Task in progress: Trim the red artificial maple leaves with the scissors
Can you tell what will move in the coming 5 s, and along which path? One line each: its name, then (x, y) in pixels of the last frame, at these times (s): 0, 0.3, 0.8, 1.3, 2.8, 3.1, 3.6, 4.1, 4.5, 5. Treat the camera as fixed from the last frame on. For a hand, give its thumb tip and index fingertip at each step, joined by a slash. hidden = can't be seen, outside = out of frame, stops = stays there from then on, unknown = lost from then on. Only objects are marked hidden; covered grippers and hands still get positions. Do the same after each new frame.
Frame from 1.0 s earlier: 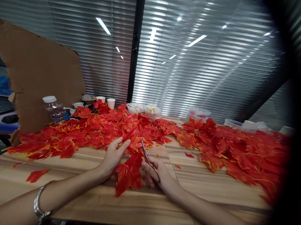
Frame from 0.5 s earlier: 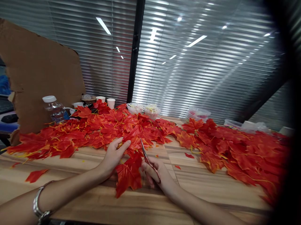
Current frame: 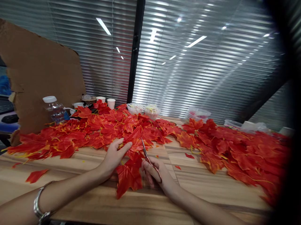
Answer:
rose-gold metal scissors: (149, 159) (149, 160) (148, 160) (147, 163) (147, 168) (145, 167) (146, 166) (148, 162) (148, 164) (147, 165)
red artificial maple sprig with two leaves: (132, 162) (132, 162) (131, 162) (127, 162) (124, 170) (125, 171) (126, 173) (124, 165) stops
left hand: (133, 143)/(132, 143) (132, 143)/(132, 143) (133, 143)/(132, 143) (131, 143)/(129, 144) (132, 148)/(132, 148) (133, 150)/(133, 151) (134, 151)/(135, 153) (133, 143)/(130, 145) (133, 144)/(130, 148) (132, 143)/(128, 147)
right hand: (143, 162)/(144, 171) (143, 162)/(143, 171) (144, 163)/(143, 172) (143, 166)/(142, 176) (142, 175)/(143, 182) (140, 176)/(143, 181) (141, 174)/(143, 180) (143, 165)/(145, 175) (145, 169)/(143, 178) (146, 170)/(142, 181)

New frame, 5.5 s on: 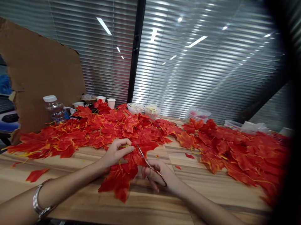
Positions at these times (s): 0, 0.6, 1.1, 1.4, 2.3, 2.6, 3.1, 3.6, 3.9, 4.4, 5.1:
rose-gold metal scissors: (148, 164) (150, 163) (150, 163) (150, 163) (152, 160) (154, 158) (153, 159) (152, 160) (151, 160) (148, 162) (149, 162)
red artificial maple sprig with two leaves: (126, 167) (132, 177) (130, 176) (130, 176) (131, 177) (127, 169) (125, 171) (122, 165) (122, 160) (119, 160) (118, 162)
left hand: (134, 147)/(130, 151) (142, 162)/(144, 162) (139, 152)/(138, 157) (139, 154)/(137, 159) (140, 154)/(138, 158) (136, 145)/(134, 147) (137, 146)/(133, 148) (134, 142)/(130, 144) (132, 141)/(125, 144) (130, 140)/(121, 143) (131, 141)/(122, 144)
right hand: (144, 171)/(143, 178) (145, 167)/(144, 175) (146, 166)/(145, 178) (147, 167)/(146, 178) (147, 163)/(147, 172) (148, 162)/(148, 170) (148, 158)/(149, 169) (149, 160)/(147, 171) (145, 164)/(148, 172) (147, 166)/(143, 176) (143, 169)/(147, 176)

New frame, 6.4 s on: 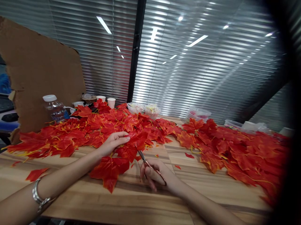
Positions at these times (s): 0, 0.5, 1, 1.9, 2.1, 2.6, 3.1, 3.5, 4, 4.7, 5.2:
rose-gold metal scissors: (146, 164) (149, 161) (149, 161) (147, 162) (147, 162) (147, 163) (147, 164) (146, 165) (151, 160) (152, 156) (162, 148)
red artificial maple sprig with two leaves: (120, 160) (121, 162) (121, 162) (122, 165) (122, 165) (122, 170) (121, 174) (117, 177) (116, 179) (124, 174) (135, 162)
left hand: (131, 139)/(130, 140) (132, 141)/(131, 142) (133, 142)/(130, 144) (135, 146)/(130, 149) (135, 148)/(130, 150) (137, 154)/(132, 158) (137, 154)/(132, 159) (136, 155)/(134, 160) (136, 160)/(136, 166) (137, 156)/(135, 151) (135, 149)/(138, 143)
right hand: (146, 168)/(143, 180) (149, 164)/(143, 174) (141, 166)/(144, 173) (141, 169)/(145, 174) (142, 167)/(145, 174) (141, 169)/(144, 175) (140, 170)/(144, 177) (142, 171)/(143, 178) (144, 165)/(147, 172) (144, 158)/(145, 161) (155, 147)/(155, 151)

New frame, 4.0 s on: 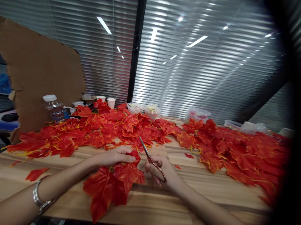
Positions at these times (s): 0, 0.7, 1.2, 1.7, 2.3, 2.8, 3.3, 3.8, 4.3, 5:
rose-gold metal scissors: (151, 160) (152, 156) (162, 148) (155, 152) (148, 159) (147, 159) (148, 159) (149, 159) (149, 158) (152, 157)
red artificial maple sprig with two leaves: (116, 179) (124, 174) (134, 162) (127, 148) (125, 147) (126, 150) (128, 152) (128, 158) (128, 159) (129, 162)
left hand: (136, 160)/(136, 166) (137, 156)/(134, 151) (135, 149)/(138, 143) unknown
right hand: (143, 165)/(147, 172) (143, 157)/(145, 161) (155, 147)/(155, 151) (149, 151)/(153, 160) (142, 162)/(144, 171) (145, 163)/(143, 172) (152, 159)/(140, 169) (148, 162)/(142, 168) (150, 162)/(143, 168) (154, 157)/(144, 165)

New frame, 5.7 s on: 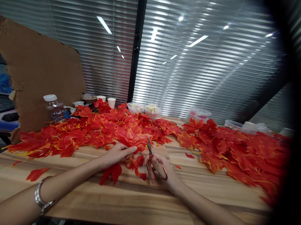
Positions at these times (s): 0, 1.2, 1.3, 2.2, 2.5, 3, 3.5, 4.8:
rose-gold metal scissors: (152, 157) (151, 158) (151, 158) (149, 159) (149, 160) (148, 162) (149, 161) (151, 161)
red artificial maple sprig with two leaves: (124, 151) (123, 147) (123, 147) (121, 148) (121, 150) (122, 152) (123, 155) (123, 164)
left hand: (137, 147)/(126, 158) (134, 142)/(126, 154) (134, 141)/(127, 152) (134, 144)/(134, 144) (134, 142)/(134, 152) (134, 144)/(131, 155) (136, 149)/(134, 160) (138, 160)/(126, 170)
right hand: (151, 157)/(146, 166) (148, 163)/(146, 170) (148, 164)/(146, 170) (145, 166)/(145, 171) (145, 166)/(145, 173) (141, 169)/(145, 173) (143, 166)/(146, 173) (147, 165)/(146, 172)

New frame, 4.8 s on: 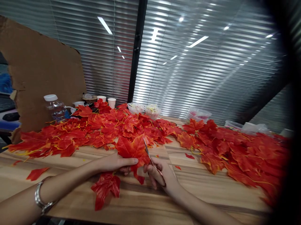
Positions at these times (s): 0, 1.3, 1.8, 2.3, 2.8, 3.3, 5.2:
rose-gold metal scissors: (151, 161) (155, 158) (154, 157) (155, 152) (152, 149) (149, 155) (172, 137)
red artificial maple sprig with two leaves: (123, 164) (122, 161) (124, 171) (131, 157) (131, 157) (130, 158) (130, 126)
left hand: (138, 160)/(126, 170) (137, 156)/(131, 162) (139, 170)/(134, 178) (137, 147)/(135, 151) (133, 142)/(133, 148) (132, 142)/(131, 146) (127, 139)/(128, 135)
right hand: (147, 166)/(146, 172) (145, 159)/(147, 164) (145, 161)/(147, 167) (146, 155)/(148, 160) (145, 153)/(147, 158) (142, 162)/(148, 168) (165, 139)/(168, 132)

